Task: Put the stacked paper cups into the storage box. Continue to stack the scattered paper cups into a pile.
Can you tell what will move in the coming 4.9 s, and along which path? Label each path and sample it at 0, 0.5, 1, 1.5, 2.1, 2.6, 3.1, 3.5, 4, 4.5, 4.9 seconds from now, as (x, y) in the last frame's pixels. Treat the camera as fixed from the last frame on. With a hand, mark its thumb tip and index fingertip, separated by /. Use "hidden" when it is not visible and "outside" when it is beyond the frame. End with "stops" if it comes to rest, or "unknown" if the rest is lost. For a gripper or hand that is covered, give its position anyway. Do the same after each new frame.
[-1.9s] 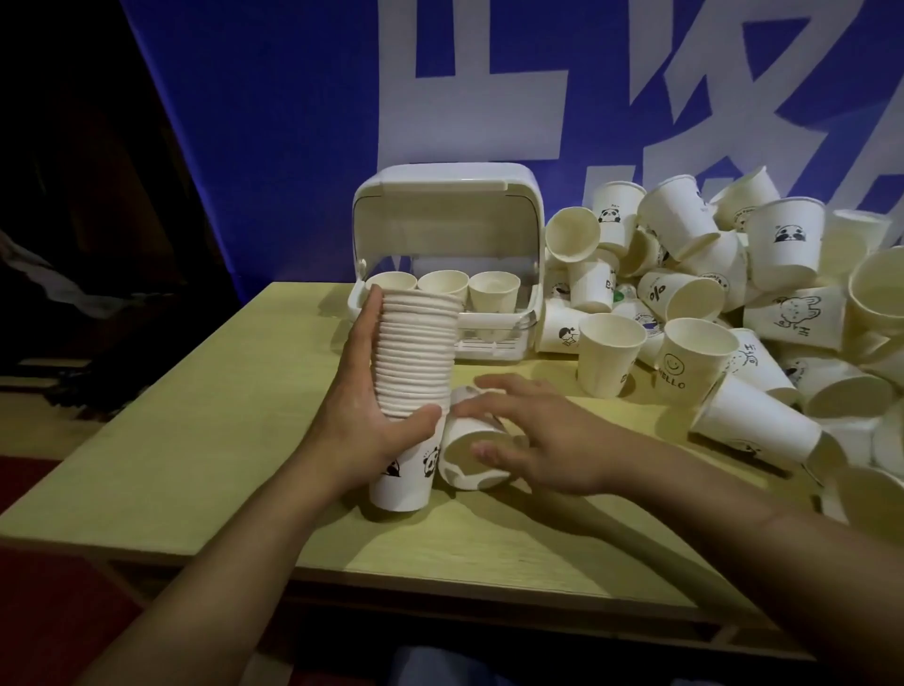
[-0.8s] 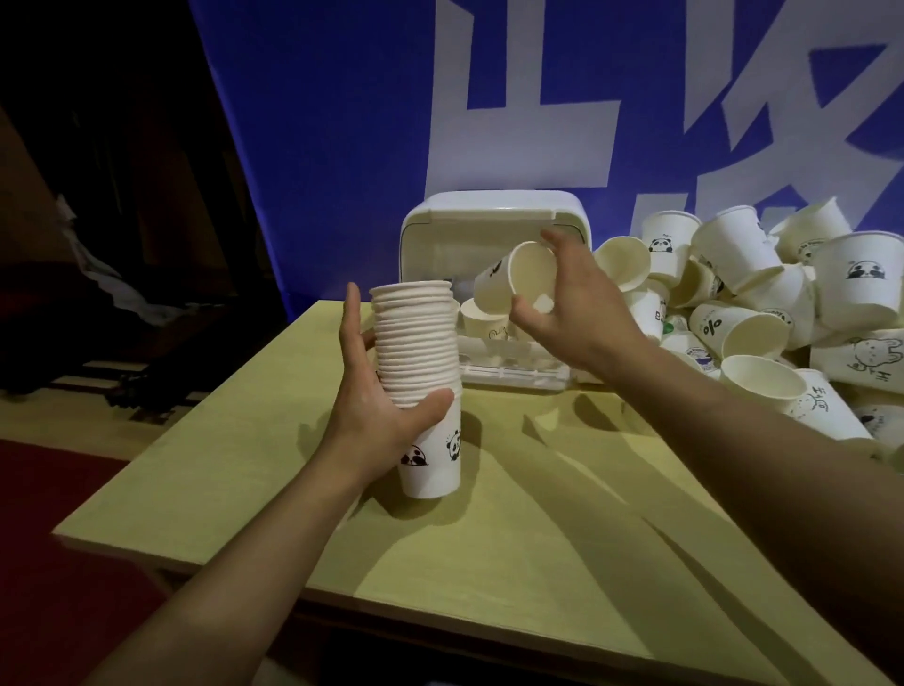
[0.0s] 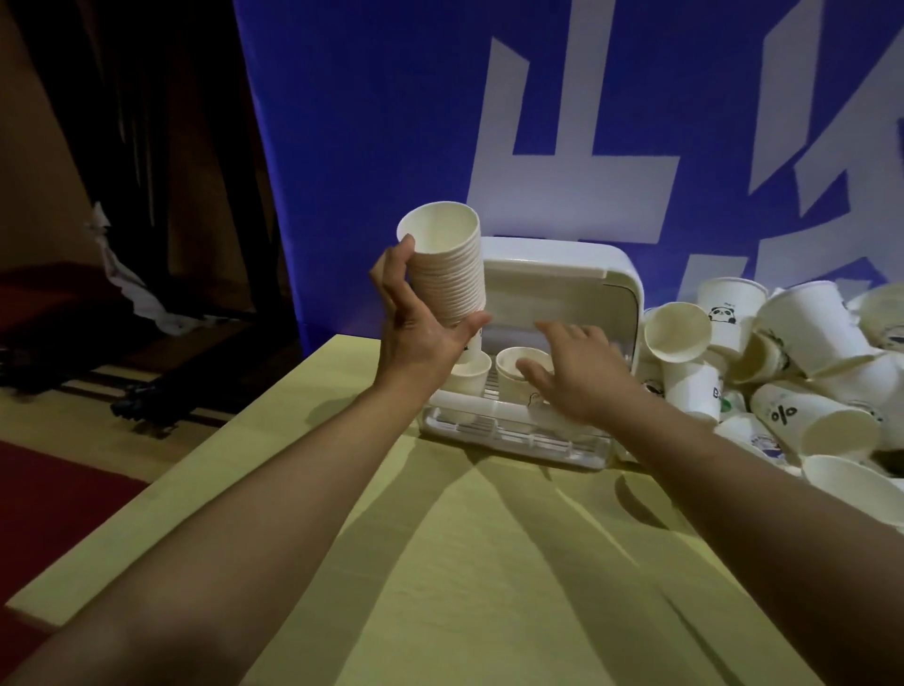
tall stack of paper cups with panda print: (448, 283) (474, 341) (480, 333) (481, 326) (476, 324) stops
paper cup with bear print: (725, 484) (725, 484) (725, 484) (725, 484) (725, 484) (725, 484) (710, 487) (696, 486) (765, 509) (769, 540) (763, 533)
paper cup with HELLO smiley: (855, 491) (855, 491) (855, 491) (855, 491) (855, 491) (855, 491) (855, 491) (855, 491) (855, 491) (864, 451) (804, 503)
left hand: (484, 316)/(417, 244) (493, 371)/(446, 292) (501, 358)/(452, 284) (498, 349)/(442, 282) (498, 343)/(442, 289) (495, 381)/(481, 359) (635, 519)/(649, 496) (710, 565)/(666, 420) (826, 552)/(767, 440) (841, 602)/(758, 435) (826, 589)/(768, 447)
right hand: (518, 357)/(536, 316) (533, 471)/(521, 444) (553, 479)/(537, 468) (554, 478)/(538, 472) (552, 481)/(537, 477) (563, 477)/(545, 471) (685, 477)/(704, 405) (691, 476)/(722, 408) (838, 495)/(890, 441) (882, 423)/outside (849, 552)/(849, 446)

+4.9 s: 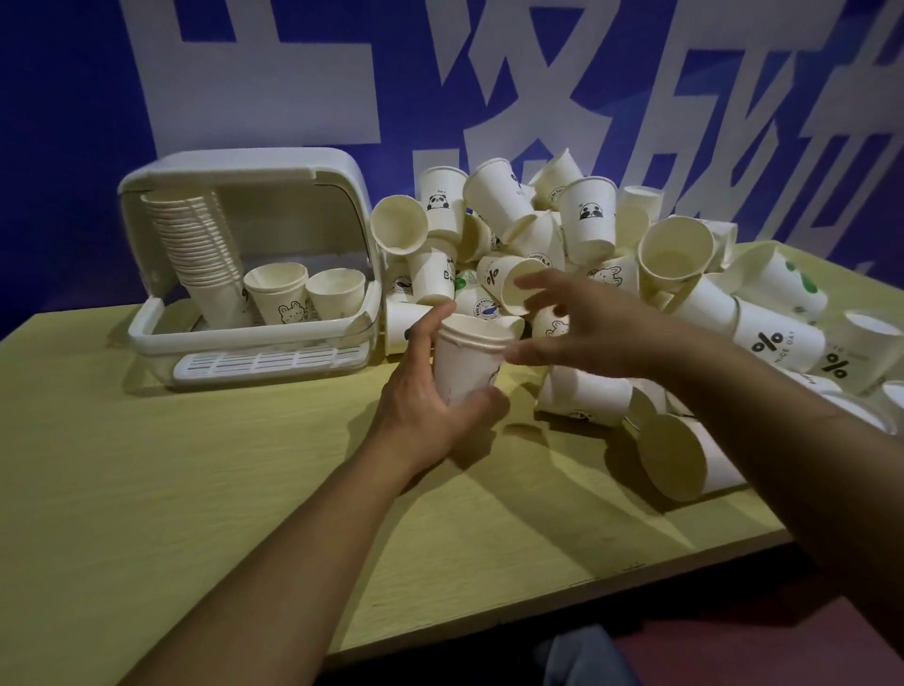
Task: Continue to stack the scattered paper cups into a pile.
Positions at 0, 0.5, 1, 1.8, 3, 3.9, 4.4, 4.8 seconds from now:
paper cup with bear print: (468, 368) (479, 376) (517, 392) (603, 447) (701, 452) (692, 489) (649, 435) (630, 412)
paper cup with blue whale logo: (585, 395) (561, 354) (524, 296) (575, 385) hidden hidden hidden hidden
white printed paper cup: (689, 457) (689, 457) (689, 457) (707, 459) (756, 396) hidden hidden hidden
paper cup with blue whale logo: (846, 423) (846, 423) (846, 423) (846, 423) (819, 450) (746, 358) (685, 368) hidden
paper cup with smiley print: hidden (734, 370) (734, 370) (734, 370) (734, 370) (711, 405) (699, 424) (691, 411)
left hand: (501, 390)/(453, 298) (507, 402)/(469, 305) (552, 412)/(469, 285) (642, 481)/(619, 343) (755, 475)/(722, 338) (749, 504)/(702, 346) (700, 449)/(669, 330) (666, 408)/(619, 303)
right hand: (501, 357)/(510, 283) (549, 374)/(539, 312) (536, 302)/(562, 228) (707, 487)/(659, 406) (787, 446)/(807, 359) (746, 389)/(808, 313) (745, 426)/(712, 359) (702, 451)/(695, 355)

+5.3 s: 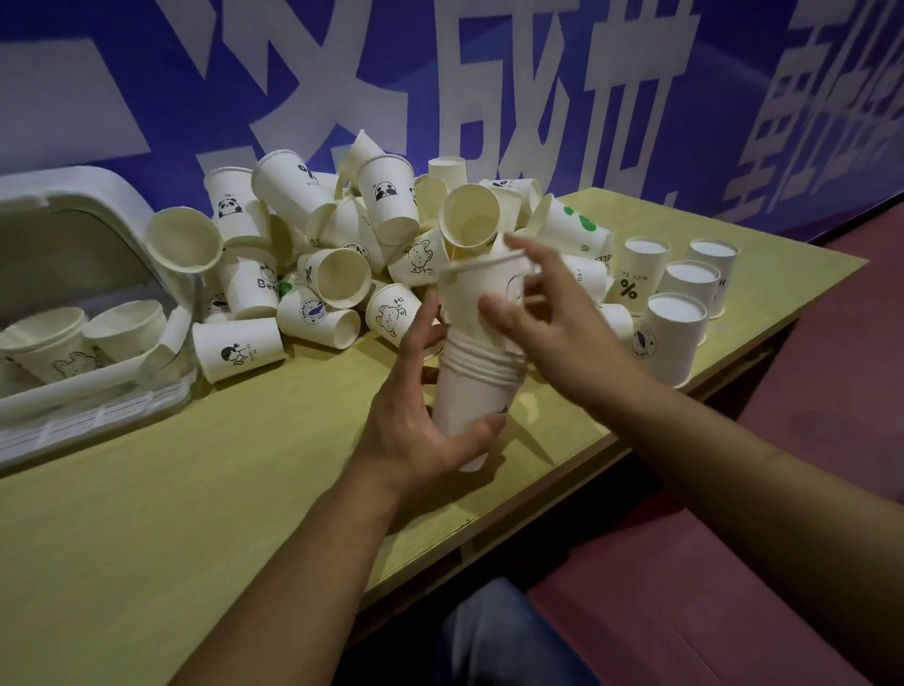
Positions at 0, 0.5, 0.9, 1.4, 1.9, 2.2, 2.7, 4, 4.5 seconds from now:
paper cup with bear print: (470, 416) (509, 411) (590, 404) (581, 411) (559, 402) (543, 396) (534, 409) (527, 404) (502, 379)
paper cup with smiley print: (484, 298) (527, 324) hidden hidden hidden hidden hidden hidden hidden
paper cup with blue whale logo: (670, 338) (670, 338) (704, 329) (609, 273) (585, 280) (572, 302) hidden hidden hidden
paper cup with cartoon print: (612, 324) (612, 324) (612, 324) (612, 324) (612, 324) (634, 338) (645, 285) (572, 297) hidden
paper cup with green dots: (571, 231) (571, 231) (571, 231) (571, 231) (571, 231) (571, 231) (571, 231) (580, 196) (492, 278)
paper cup with percent sign: (580, 286) (580, 286) (580, 286) (580, 286) (580, 286) (580, 286) (580, 286) (580, 286) (563, 303)
left hand: (507, 420)/(432, 289) (544, 418)/(504, 295) (622, 411)/(603, 290) (615, 411)/(577, 280) (597, 400)/(519, 262) (578, 396)/(526, 274) (559, 396)/(526, 282) (565, 398)/(523, 277) (535, 365)/(460, 257)
right hand: (488, 290)/(505, 235) (624, 319)/(641, 269) (672, 312)/(716, 291) (626, 295)/(628, 299) (614, 308)/(617, 243) (611, 317)/(580, 289) (619, 310)/(637, 226) (571, 210)/(611, 125) (554, 288)/(538, 250)

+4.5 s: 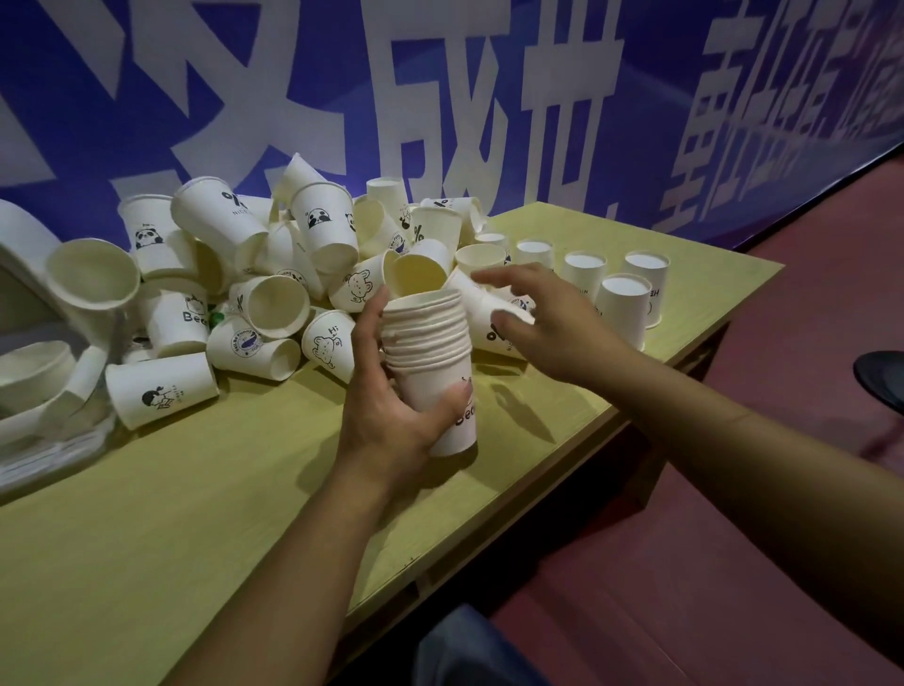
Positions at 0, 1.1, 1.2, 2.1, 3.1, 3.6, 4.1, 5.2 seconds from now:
paper cup with bear print: (439, 407) (449, 429) (452, 434) (447, 440) (402, 473) (292, 505) (214, 553) outside
paper cup with percent sign: (497, 325) (496, 318) (500, 334) (468, 280) (412, 348) hidden hidden hidden
paper cup with percent sign: (463, 294) (463, 294) (463, 294) hidden (465, 240) (225, 363) hidden hidden
white printed paper cup: hidden hidden hidden hidden (442, 306) (404, 383) (385, 378) outside
left hand: (473, 390)/(388, 284) (477, 407)/(420, 291) (482, 415)/(430, 298) (485, 425)/(414, 288) (442, 426)/(387, 304) (327, 446)/(210, 333) (249, 491)/(169, 366) outside
right hand: (491, 308)/(474, 271) (498, 340)/(512, 260) (491, 353)/(508, 265) (488, 293)/(497, 222) (470, 265)/(506, 176) (389, 382)/(369, 349) (385, 411)/(353, 344) outside

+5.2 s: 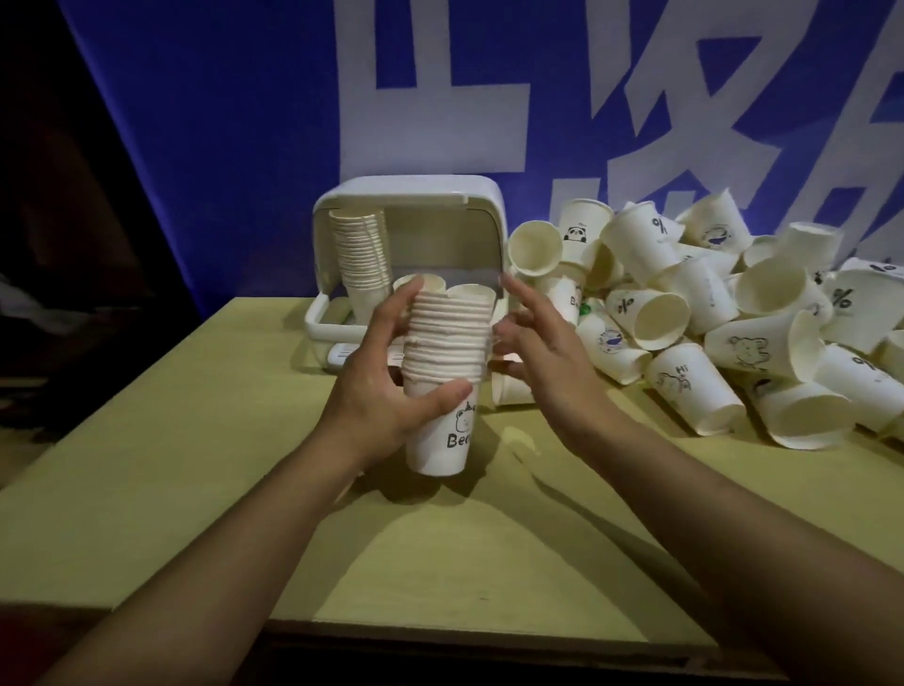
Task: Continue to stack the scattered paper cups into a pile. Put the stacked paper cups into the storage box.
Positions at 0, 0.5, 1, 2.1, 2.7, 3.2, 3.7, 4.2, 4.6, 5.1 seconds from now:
paper cup with bear print: (441, 427) (411, 279) (424, 289) (422, 334) stops
paper cup with panda print: (511, 382) (511, 382) (511, 382) (523, 370) (521, 330) (477, 374) (489, 393) (475, 379) (411, 218) (424, 247)
paper cup with girl print: (537, 346) (537, 346) (537, 346) (537, 346) (537, 346) (537, 346) (537, 342) (475, 337) (398, 173) (423, 226)
left hand: (472, 385)/(422, 271) (420, 256)/(350, 187) (439, 281)/(389, 221) (429, 306)/(390, 237) (507, 338)/(462, 299) (511, 381)/(470, 308) (512, 399)/(484, 319) (503, 370)/(454, 296) (424, 213)/(368, 164) (436, 267)/(403, 209)
right hand: (497, 320)/(487, 284) (465, 399)/(448, 383) (466, 396)/(448, 387) (510, 360)/(502, 337) (521, 338)/(538, 303) (526, 375)/(535, 308) (527, 356)/(555, 297) (511, 340)/(500, 307) (492, 373)/(476, 367) (494, 375)/(478, 368)

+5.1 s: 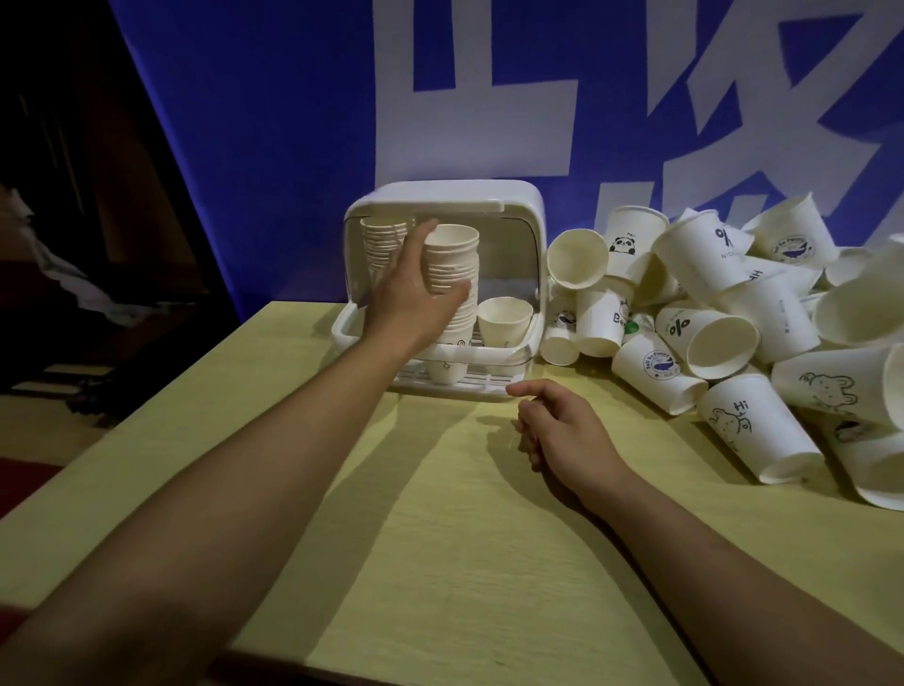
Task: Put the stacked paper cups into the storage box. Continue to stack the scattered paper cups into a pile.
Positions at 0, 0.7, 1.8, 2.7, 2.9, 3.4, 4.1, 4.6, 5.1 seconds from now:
paper cup with bear print: (448, 354) (453, 306) (448, 298) (448, 298) (448, 298) (448, 298) hidden hidden hidden
paper cup with panda print: (452, 259) (451, 247) (444, 240) (444, 240) (444, 240) (444, 240) hidden hidden hidden
paper cup with Hi rabbit print: (759, 427) (759, 427) (759, 427) (678, 436) (681, 446) outside outside outside outside
left hand: (465, 280)/(432, 218) (472, 299)/(423, 224) (456, 286)/(423, 262) (714, 466)/(660, 397) (710, 480)/(662, 383) outside outside outside outside
right hand: (524, 400)/(506, 391) (519, 405)/(500, 395) (556, 374)/(533, 369) (702, 478)/(728, 429) (727, 510)/(728, 470) outside outside outside outside

